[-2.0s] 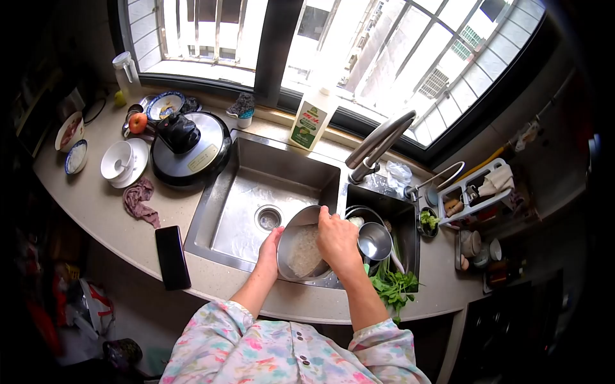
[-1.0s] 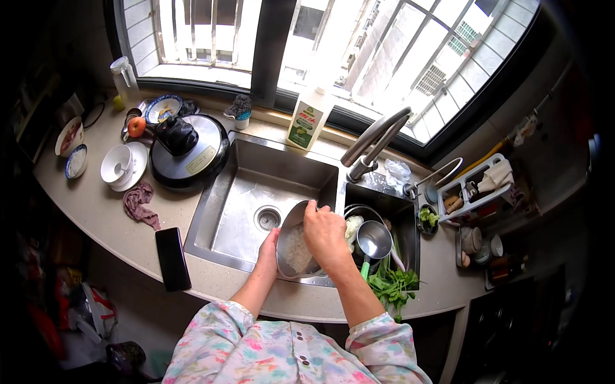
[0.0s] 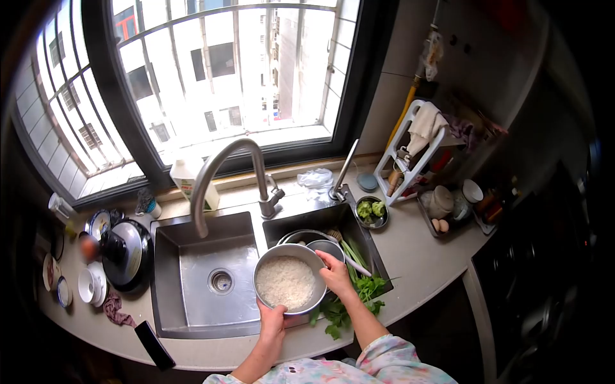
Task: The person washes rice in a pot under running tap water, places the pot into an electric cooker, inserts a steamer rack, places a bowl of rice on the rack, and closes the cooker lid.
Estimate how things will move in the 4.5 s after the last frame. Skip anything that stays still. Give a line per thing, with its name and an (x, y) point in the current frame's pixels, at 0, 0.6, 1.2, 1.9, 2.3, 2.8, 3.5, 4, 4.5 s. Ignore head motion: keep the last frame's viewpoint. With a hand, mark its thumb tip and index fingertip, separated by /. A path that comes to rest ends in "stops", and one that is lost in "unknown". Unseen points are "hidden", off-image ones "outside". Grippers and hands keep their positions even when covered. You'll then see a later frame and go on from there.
metal pot of rice: (290, 278) (313, 254) (316, 253) (319, 251) stops
left hand: (285, 309)/(268, 289) (307, 279)/(293, 268) (290, 257)/(283, 254) (321, 231)/(318, 226) (328, 252)/(326, 244) (323, 247)/(313, 243) (328, 270)/(329, 249) (334, 253)/(338, 242) (335, 263)/(343, 249)
right hand: (320, 265)/(317, 251) (336, 214)/(333, 205) (343, 253)/(342, 248) (342, 258)/(344, 249) stops

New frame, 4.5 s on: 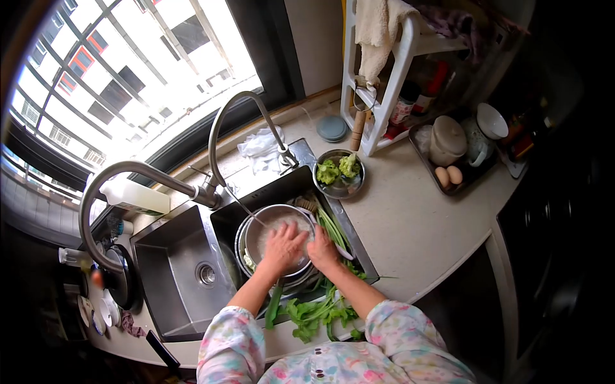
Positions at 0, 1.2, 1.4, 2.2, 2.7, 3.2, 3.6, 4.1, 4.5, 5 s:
metal pot of rice: (281, 240) (281, 239) (281, 240) (281, 241) (282, 238) (276, 243) (265, 257) (231, 291) (213, 314) (213, 315)
left hand: (300, 248)/(307, 231) (289, 250)/(294, 228) (285, 256)/(286, 235) (266, 226)/(267, 221) (256, 257)/(246, 249) (264, 272)/(262, 261) (247, 282)/(245, 274) (211, 302)/(215, 293) (182, 312)/(175, 303) (233, 326)/(219, 303)
right hand: (312, 241)/(315, 226) (313, 242)/(315, 226) (312, 241)/(315, 225) (313, 241)/(315, 225) (313, 239)/(315, 226) (290, 181)/(287, 168) (285, 168)/(286, 166) (238, 278)/(238, 255) (239, 303)/(235, 283) (231, 312)/(226, 293)

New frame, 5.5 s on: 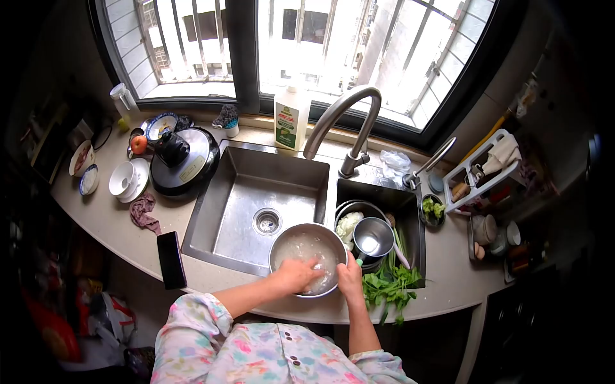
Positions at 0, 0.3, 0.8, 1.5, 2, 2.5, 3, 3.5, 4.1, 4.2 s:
metal pot of rice: (308, 259) (307, 260) (305, 259) (300, 258) (299, 257) (294, 254) (295, 254) (290, 251) (284, 246) (284, 246)
left hand: (307, 288)/(324, 273) (314, 262)/(315, 249) (268, 241)/(268, 239) (275, 247)/(271, 241) (274, 243)/(268, 234) (260, 224)/(265, 223) (263, 253)/(264, 236) (253, 227)/(260, 225) (244, 227)/(255, 225) (244, 227)/(255, 226)
right hand: (343, 264)/(342, 248) (341, 267)/(341, 251) (339, 265)/(340, 250) (335, 263)/(337, 245) (333, 263)/(339, 246) (327, 256)/(334, 238) (329, 257)/(334, 238) (319, 252)/(326, 233) (309, 245)/(320, 221) (309, 245)/(320, 221)

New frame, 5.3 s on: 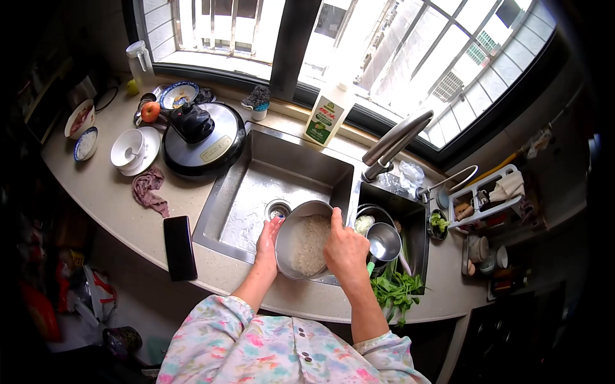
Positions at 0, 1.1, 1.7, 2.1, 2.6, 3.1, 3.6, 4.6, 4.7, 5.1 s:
metal pot of rice: (307, 240) (306, 236) (330, 239) (388, 231) (389, 231) (394, 232) (386, 236) (388, 237) (389, 237) (394, 235)
left hand: (265, 220)/(280, 219) (269, 220)/(283, 221) (283, 216)/(289, 217) (373, 254)/(362, 234) (377, 248)/(368, 237) (375, 245)/(370, 231) (370, 248)/(366, 234) (371, 246)/(367, 233) (372, 246)/(368, 232) (380, 250)/(376, 234)
right hand: (337, 237)/(340, 210) (327, 227)/(330, 201) (365, 235)/(364, 218) (419, 215)/(422, 210) (415, 210)/(420, 198) (406, 235)/(410, 223) (392, 235)/(388, 226) (395, 251)/(393, 249) (390, 250)/(386, 249) (378, 235)/(375, 228)

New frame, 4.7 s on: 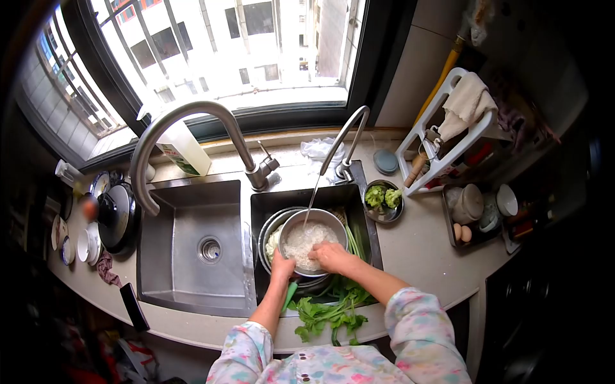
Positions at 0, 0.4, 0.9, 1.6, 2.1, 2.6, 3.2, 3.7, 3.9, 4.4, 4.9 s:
left hand: (294, 260)/(288, 244) (299, 264)/(294, 245) (295, 262)/(274, 236) (323, 230)/(324, 223) (308, 236)/(301, 226) (310, 245)/(310, 228) (311, 251)/(308, 235) (311, 247)/(309, 236) (312, 246)/(311, 235) (305, 223)/(308, 223) (294, 222)/(293, 217)
right hand: (319, 258)/(315, 257) (292, 247)/(287, 240) (316, 260)/(311, 259) (330, 220)/(317, 223) (324, 222)/(324, 222) (317, 251)/(313, 232) (316, 245)/(314, 234) (317, 245)/(316, 231) (317, 246)/(315, 233) (309, 246)/(308, 236) (307, 253)/(304, 240)

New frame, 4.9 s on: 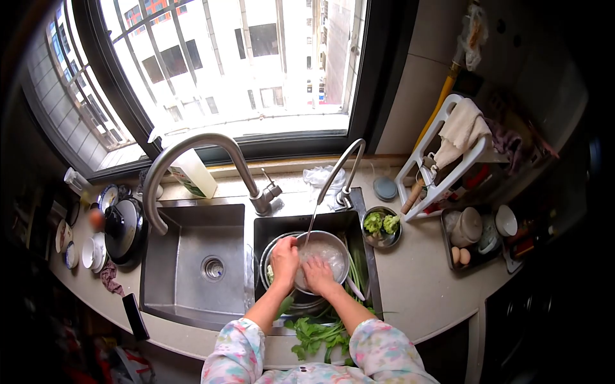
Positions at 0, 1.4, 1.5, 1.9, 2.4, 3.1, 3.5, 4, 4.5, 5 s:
metal pot of rice: (317, 262) (316, 257) (316, 258) (304, 256) (301, 257) (303, 261) (303, 256) (304, 257) (284, 272) (223, 292)
left hand: (294, 246)/(294, 241) (291, 269)/(292, 256) (290, 270)/(293, 256) (280, 271)/(280, 257) (282, 278)/(277, 263) (289, 284)/(281, 269) (291, 280)/(282, 266) (286, 280)/(277, 261) (262, 292)/(260, 275) (209, 308)/(208, 291)
right hand: (307, 276)/(304, 263) (308, 267)/(305, 256) (308, 260)/(307, 253) (299, 241)/(299, 245) (309, 247)/(307, 247) (310, 251)/(309, 248) (323, 231)/(319, 220) (337, 203)/(339, 202) (318, 250)/(323, 243) (226, 302)/(213, 288)

